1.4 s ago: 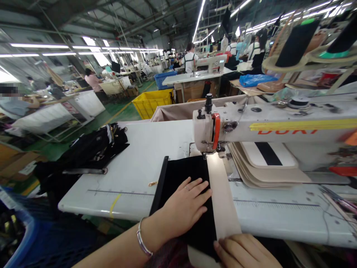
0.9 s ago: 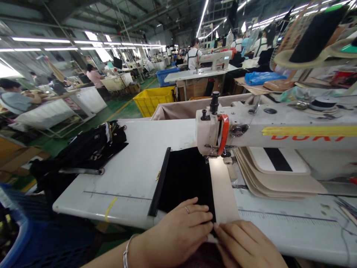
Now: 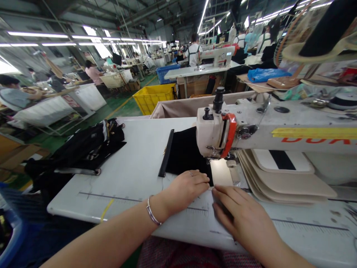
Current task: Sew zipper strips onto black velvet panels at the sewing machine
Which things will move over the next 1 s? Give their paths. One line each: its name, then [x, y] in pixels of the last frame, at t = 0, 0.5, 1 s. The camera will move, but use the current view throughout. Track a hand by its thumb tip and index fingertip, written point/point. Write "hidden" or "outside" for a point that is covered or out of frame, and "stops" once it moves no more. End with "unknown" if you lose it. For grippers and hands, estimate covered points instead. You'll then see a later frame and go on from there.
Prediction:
black velvet panel with zipper: [183, 153] [184, 141] [183, 138]
beige backing panel: [221, 173] [219, 163] [218, 162]
left hand: [204, 190]/[211, 188] [203, 169]/[208, 170] [202, 164]/[208, 167]
right hand: [219, 205]/[213, 193] [213, 187]/[210, 172] [212, 183]/[210, 168]

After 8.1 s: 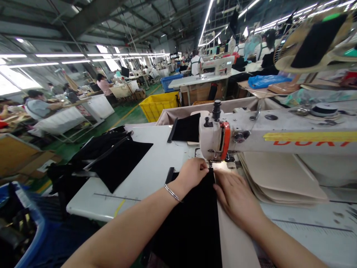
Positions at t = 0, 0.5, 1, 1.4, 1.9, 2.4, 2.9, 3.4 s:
black velvet panel with zipper: [186, 128] [186, 128] [186, 128] [186, 128] [182, 131] [179, 133] stops
beige backing panel: [197, 114] [197, 114] [197, 114] [197, 114] [194, 126] [192, 136] [186, 134] [184, 135]
black velvet panel with zipper: [190, 223] [195, 221] [195, 221] [195, 218] [191, 211] stops
beige backing panel: [233, 227] [238, 231] [239, 233] [236, 230] [232, 213] stops
thread snips: hidden hidden hidden outside [307, 212] [256, 205] [187, 159] [187, 161]
right hand: [217, 187]/[213, 173] [215, 188]/[212, 172] [216, 187]/[213, 173] [223, 196]/[216, 183] unknown

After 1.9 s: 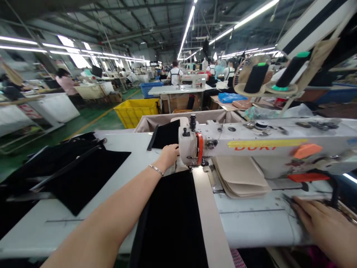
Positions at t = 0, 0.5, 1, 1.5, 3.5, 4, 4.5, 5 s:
beige backing panel: [174, 137] [172, 144] [166, 143] [164, 143] hidden hidden hidden hidden
black velvet panel with zipper: [172, 220] [172, 220] [172, 220] [172, 220] [170, 220] [172, 217] [174, 216] [171, 189]
beige backing panel: [210, 216] [210, 216] [210, 216] [210, 216] [210, 216] [208, 213] [206, 205] [203, 190]
thread snips: [256, 198] [225, 200] [168, 167] [169, 168] hidden [285, 190] stops

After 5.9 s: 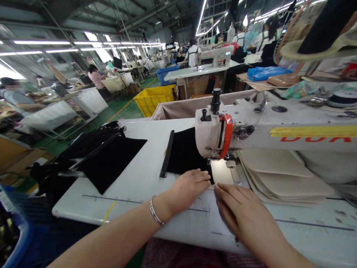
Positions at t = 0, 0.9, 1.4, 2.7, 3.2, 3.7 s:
black velvet panel with zipper: [183, 154] [183, 139] [181, 139] [172, 119] [176, 111] hidden
beige backing panel: [221, 173] [218, 163] [217, 163] [192, 115] [186, 111] hidden
left hand: [205, 188]/[212, 186] [202, 165]/[207, 167] [201, 166]/[208, 167] [187, 135]/[189, 137] [186, 124]/[190, 119] [182, 141]/[186, 133]
right hand: [223, 203]/[215, 190] [215, 183]/[211, 168] [220, 183]/[214, 174] [247, 152]/[250, 136] [235, 130]/[235, 119] [256, 171]/[262, 160]

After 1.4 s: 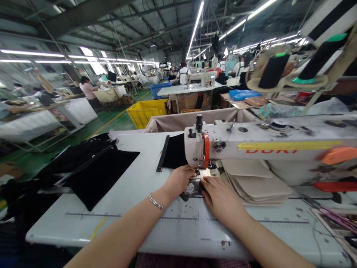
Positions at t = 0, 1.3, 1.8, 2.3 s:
black velvet panel with zipper: [173, 151] [165, 133] [168, 125] hidden
beige backing panel: [205, 173] [183, 130] [178, 126] hidden
left hand: [191, 176]/[197, 177] [178, 147]/[181, 149] [178, 137]/[182, 133] [174, 153]/[177, 146]
right hand: [207, 191]/[202, 183] [230, 163]/[231, 148] [219, 144]/[219, 134] [237, 179]/[242, 169]

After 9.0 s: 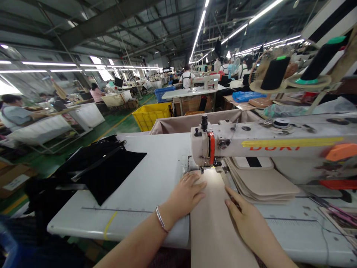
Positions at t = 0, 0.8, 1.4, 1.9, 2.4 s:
beige panel with black stripe: [215, 220] [211, 202] [211, 194] [212, 196] [211, 187]
left hand: [204, 196]/[207, 184] [201, 190]/[206, 179] [199, 188]/[204, 179] stops
right hand: [228, 200]/[226, 188] outside outside [329, 229]/[308, 212] [216, 206]/[215, 198]

